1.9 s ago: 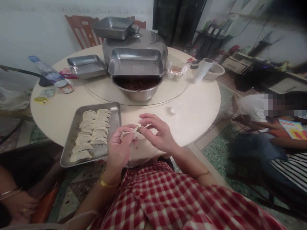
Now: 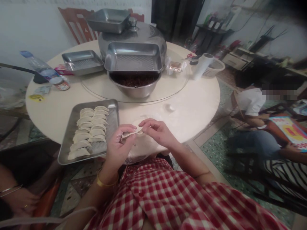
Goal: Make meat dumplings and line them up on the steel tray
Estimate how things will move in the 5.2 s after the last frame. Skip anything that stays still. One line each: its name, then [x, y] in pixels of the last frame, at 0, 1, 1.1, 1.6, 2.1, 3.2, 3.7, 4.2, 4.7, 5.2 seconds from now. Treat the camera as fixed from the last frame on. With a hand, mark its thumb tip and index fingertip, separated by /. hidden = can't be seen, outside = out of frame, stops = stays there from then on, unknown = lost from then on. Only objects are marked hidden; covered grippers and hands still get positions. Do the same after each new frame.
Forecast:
folded dumpling: [134, 132] [136, 129] [137, 129] [140, 130] [143, 132] [143, 127] [138, 125] [142, 128] [114, 148] [102, 146]
left hand: [133, 134]/[133, 133] [137, 130]/[136, 130] [137, 130]/[137, 129] [142, 132]/[142, 132] [142, 132]/[144, 132] [140, 130]/[141, 119] unknown
right hand: [142, 129]/[142, 133] [143, 132]/[141, 129] [142, 133]/[141, 129] [145, 133]/[145, 131] [145, 138]/[145, 127] [137, 130]/[134, 131] [136, 127]/[131, 122] [137, 133]/[139, 119] [117, 149]/[112, 143] [103, 147]/[104, 146]

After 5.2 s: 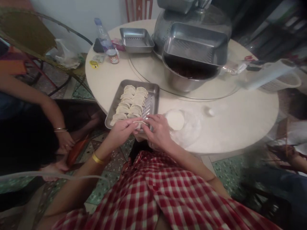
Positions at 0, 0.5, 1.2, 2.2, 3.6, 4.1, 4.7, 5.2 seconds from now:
folded dumpling: [141, 123] [136, 122] stops
left hand: [140, 123]/[142, 119] [136, 124]/[140, 123] [129, 123]/[125, 124] [130, 120]/[127, 123] [132, 121]/[131, 119] [133, 121]/[129, 122] [128, 120]/[124, 124] [129, 120]/[126, 123]
right hand: [142, 124]/[141, 124] [139, 124]/[139, 126] [139, 124]/[143, 124] [140, 124]/[144, 126] [144, 123]/[148, 126] [195, 122]/[192, 124] [212, 128]/[208, 126] [213, 129]/[209, 127]

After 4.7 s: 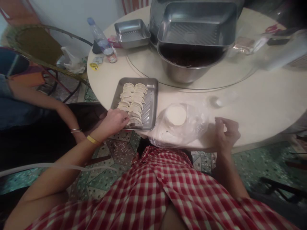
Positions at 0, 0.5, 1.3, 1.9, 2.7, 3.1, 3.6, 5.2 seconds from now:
left hand: [128, 119]/[126, 123] [129, 118]/[127, 121] [132, 118]/[131, 118] [137, 120]/[137, 120] [144, 124]/[142, 126] [124, 116]/[124, 117] [128, 118]/[125, 119] [182, 128]/[177, 123]
right hand: [219, 120]/[215, 119] [220, 122]/[215, 120] [222, 123]/[217, 121] [222, 123]/[217, 121] [223, 122]/[217, 121] [222, 123]/[217, 121] [221, 122]/[216, 121] [201, 123]/[200, 125]

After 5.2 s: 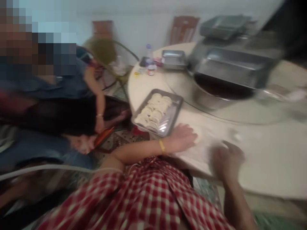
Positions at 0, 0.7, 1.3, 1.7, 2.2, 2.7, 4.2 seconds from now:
round dumpling wrapper: [197, 135] [202, 134] [198, 136] [199, 134] [200, 126] [193, 119] [181, 111]
left hand: [196, 146]/[192, 140] [192, 140]/[191, 138] [194, 140]/[191, 140] [193, 137]/[190, 138] [196, 122]/[196, 122] [184, 110]/[199, 116] [170, 101]/[180, 102]
right hand: [216, 150]/[214, 152] [203, 141]/[200, 138] [198, 142]/[196, 140] [196, 140]/[193, 138] [198, 122]/[197, 124] [194, 123]/[192, 125] [230, 86]/[227, 88]

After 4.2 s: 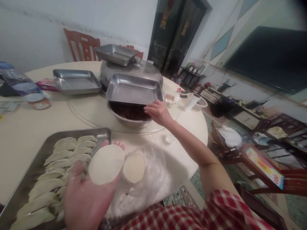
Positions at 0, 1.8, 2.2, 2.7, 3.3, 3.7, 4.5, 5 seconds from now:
round dumpling wrapper: [106, 164] hidden [129, 163] [130, 175] [129, 172] [130, 171] [137, 170] [138, 168]
metal spoon: hidden [152, 109] [151, 138] [147, 161] [142, 175] [147, 156] [155, 144] [153, 140]
scoop of minced meat filling: hidden [139, 113] [130, 157] [129, 172] [127, 174] [130, 165] [137, 165] [138, 165]
right hand: [145, 111]/[144, 111] [164, 101]/[163, 104] [171, 120]/[166, 123] [168, 149]/[161, 152] [155, 171]/[150, 175] [169, 148]/[163, 148] [164, 124]/[164, 130] [161, 126]/[162, 131]

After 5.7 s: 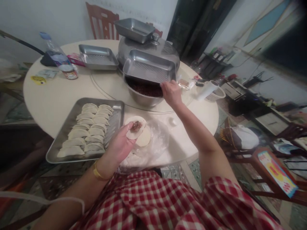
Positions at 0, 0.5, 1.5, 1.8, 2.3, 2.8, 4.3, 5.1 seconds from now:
round dumpling wrapper: [136, 128] [139, 132] [143, 137] [145, 138] [148, 141] [145, 140] [143, 135] [146, 134]
scoop of minced meat filling: [136, 127] [141, 130] [143, 135] [144, 137] [148, 140] [145, 139] [143, 133] [146, 132]
left hand: [133, 124]/[136, 121] [139, 126]/[140, 119] [141, 129]/[144, 124] [141, 130]/[146, 124] [143, 130]/[154, 128] [138, 129]/[151, 127] [128, 125]/[146, 121] [131, 123]/[147, 121]
right hand: [161, 83]/[161, 89] [152, 131]/[147, 129] [184, 118]/[180, 114] [180, 115]/[179, 112] [177, 134]/[165, 119] [172, 148]/[157, 130] [146, 174]/[137, 160] [187, 120]/[182, 110]

